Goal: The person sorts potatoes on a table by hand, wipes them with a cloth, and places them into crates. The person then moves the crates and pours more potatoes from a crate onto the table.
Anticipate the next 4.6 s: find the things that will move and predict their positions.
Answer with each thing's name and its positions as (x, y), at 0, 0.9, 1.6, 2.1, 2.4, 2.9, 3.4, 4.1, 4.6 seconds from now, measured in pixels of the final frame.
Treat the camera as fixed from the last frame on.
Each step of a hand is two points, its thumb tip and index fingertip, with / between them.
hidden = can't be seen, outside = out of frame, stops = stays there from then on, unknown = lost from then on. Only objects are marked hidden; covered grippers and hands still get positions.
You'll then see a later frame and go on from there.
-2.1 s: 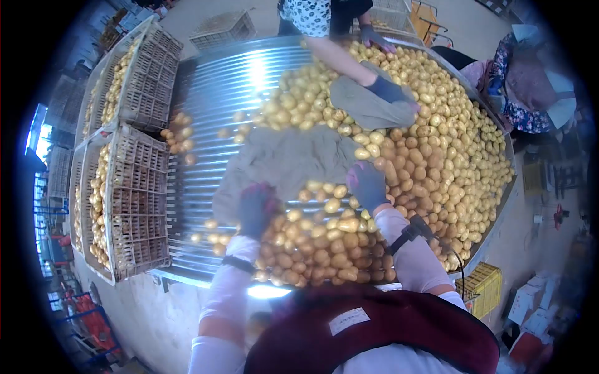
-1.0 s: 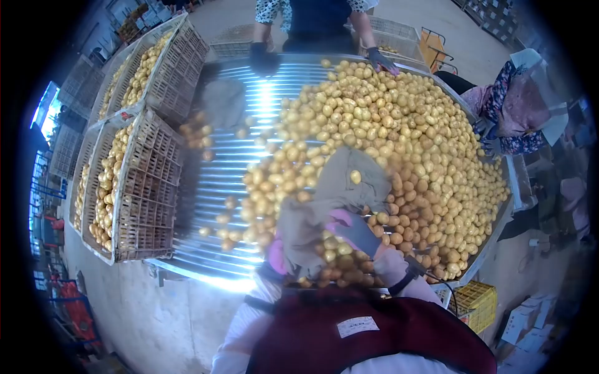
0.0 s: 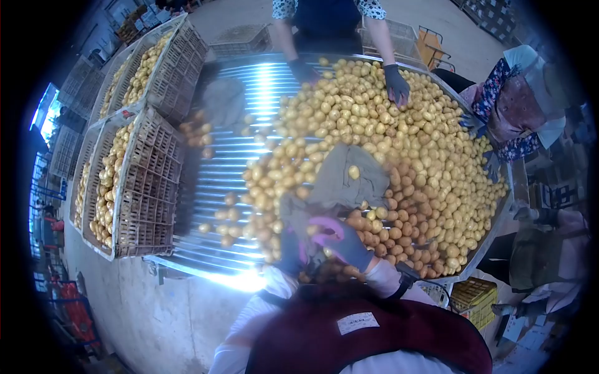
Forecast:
grey wiping cloth: (335, 192) (337, 193) (337, 192) (331, 196) (320, 206) (285, 202) (260, 244) (305, 190) (311, 189)
left hand: (327, 241)/(329, 225) (328, 236)/(329, 218) (321, 226)/(314, 206) (326, 227)/(325, 206) (314, 232)/(315, 215) (135, 205)/(155, 200) (89, 184)/(93, 164) (286, 179)/(279, 179) (319, 200)/(314, 180)
right hand: (320, 240)/(314, 222) (321, 238)/(327, 226) (324, 238)/(323, 218) (344, 247)/(340, 220) (343, 203)/(339, 182) (393, 153)/(403, 128) (427, 197)/(430, 161) (327, 172)/(335, 148) (348, 203)/(349, 180)

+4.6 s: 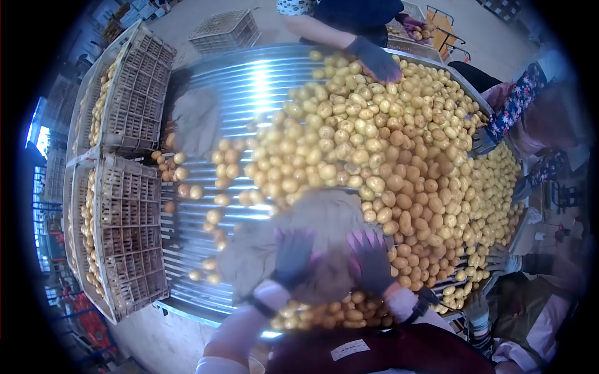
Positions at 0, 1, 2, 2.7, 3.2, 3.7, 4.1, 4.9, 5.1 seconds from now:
grey wiping cloth: (304, 241) (338, 230) (355, 224) (327, 262) (177, 167) (252, 183) (335, 230) (390, 242) (408, 195)
left hand: (315, 252)/(308, 227) (388, 233)/(384, 216) (368, 267)/(365, 242) (290, 298)/(293, 283) (161, 202)/(142, 190) (263, 229)/(248, 208) (322, 265)/(326, 249) (369, 242)/(374, 222) (384, 203)/(383, 179)
right hand: (349, 260)/(351, 233) (401, 250)/(416, 230) (381, 264)/(388, 242) (405, 255)/(409, 249) (202, 124)/(206, 108) (241, 170)/(251, 157) (390, 226)/(395, 220) (413, 249)/(430, 228) (432, 195)/(448, 178)

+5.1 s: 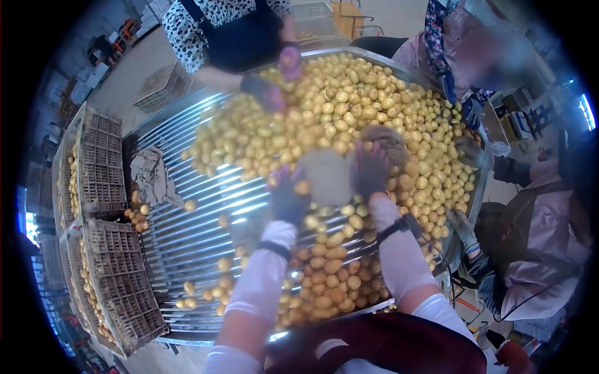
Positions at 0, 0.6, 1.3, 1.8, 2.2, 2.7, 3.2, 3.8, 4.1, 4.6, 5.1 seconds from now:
grey wiping cloth: (326, 178) (295, 240) (301, 216) (312, 213) (271, 262) (282, 207) (286, 237) (310, 286) (305, 283) (286, 227) (234, 245)
left hand: (306, 192)/(297, 172) (225, 270)/(216, 254) (262, 250)/(269, 236) (273, 254)/(271, 237) (164, 275)/(169, 251) (258, 225)/(245, 208) (279, 234)/(273, 214) (264, 320)/(257, 310) (283, 311)/(275, 288) (304, 230)/(297, 210) (181, 281)/(176, 266)
right hand: (352, 168)/(360, 147) (348, 225)/(345, 212) (293, 210)/(287, 196) (285, 283)/(279, 268) (346, 225)/(347, 202) (309, 176)/(309, 152) (318, 211)/(307, 195) (395, 291)/(397, 274) (344, 306)/(351, 282) (352, 213)/(357, 189) (286, 251)/(291, 234)

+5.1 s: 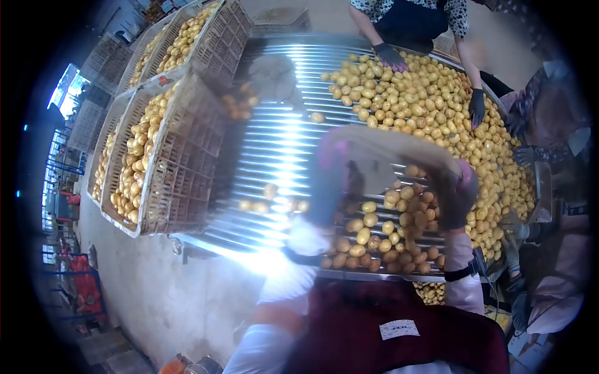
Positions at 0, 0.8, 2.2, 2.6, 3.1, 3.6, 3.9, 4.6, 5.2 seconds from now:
grey wiping cloth: (384, 157) (301, 200) (268, 181) stops
handful of potatoes: hidden hidden hidden hidden hidden hidden (394, 235) (434, 252) (432, 360)
left hand: (338, 155)/(334, 141) (336, 223)/(332, 219) (362, 254)/(368, 232) (352, 243)/(354, 222) (401, 256)/(399, 251) (364, 202)/(367, 200) (397, 168)/(402, 154) (422, 222)/(429, 211) (426, 271)/(440, 253)
right hand: (443, 173)/(450, 163) (338, 212)/(335, 205) (458, 204)/(469, 198) (459, 236)/(458, 235) (415, 255)/(417, 246) (387, 226)/(391, 225) (396, 230)/(388, 225) (445, 250)/(439, 234) (440, 371)/(439, 363)

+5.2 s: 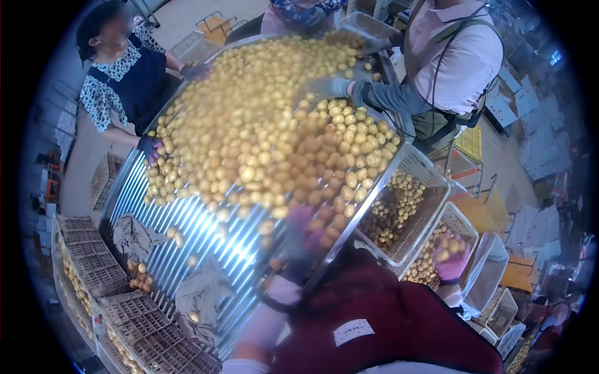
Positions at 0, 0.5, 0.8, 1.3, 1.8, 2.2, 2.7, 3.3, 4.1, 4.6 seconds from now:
yellow potato: hidden hidden hidden hidden (266, 223) (266, 230) (285, 221) (381, 215) hidden hidden
left hand: (326, 236)/(316, 213) (289, 242)/(280, 231) (282, 236)/(282, 227) (276, 206)/(285, 200) (261, 221)/(270, 213) (255, 231)/(267, 221) (292, 233)/(293, 212) (297, 215)/(290, 204) (309, 221)/(304, 214) (334, 190)/(363, 189)
right hand: (467, 242)/(457, 241) (323, 194)/(324, 175) (296, 179)/(292, 167) (292, 210)/(288, 207) (296, 163)/(291, 159) (314, 166)/(310, 157) (291, 229)/(282, 213) (398, 204)/(375, 198) (429, 235)/(426, 234) (373, 210)/(365, 196)

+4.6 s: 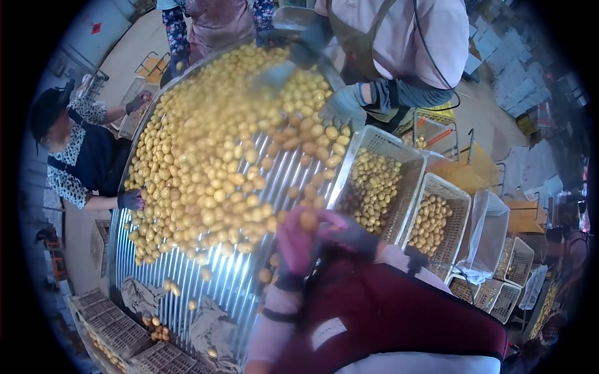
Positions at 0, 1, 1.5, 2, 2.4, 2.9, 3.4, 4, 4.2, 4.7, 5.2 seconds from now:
handful of potatoes: hidden hidden hidden hidden hidden (221, 255) (283, 220) hidden hidden hidden hidden
left hand: (273, 224)/(306, 211) (224, 267)/(208, 261) (260, 233)/(239, 224) (194, 207)/(183, 202) (206, 215)/(196, 210) (208, 253)/(208, 244) (302, 238)/(283, 219) (232, 279)/(214, 269) (268, 293)/(245, 275) (260, 241)/(247, 228) (214, 190)/(209, 177)
right hand: (325, 227)/(317, 211) (421, 152)/(430, 144) (242, 175)/(232, 151) (204, 175)/(197, 167) (203, 181)/(200, 178) (235, 201)/(222, 198) (254, 231)/(256, 232) (402, 199)/(407, 185) (299, 230)/(287, 219) (262, 168)/(260, 165) (274, 153)/(272, 149)

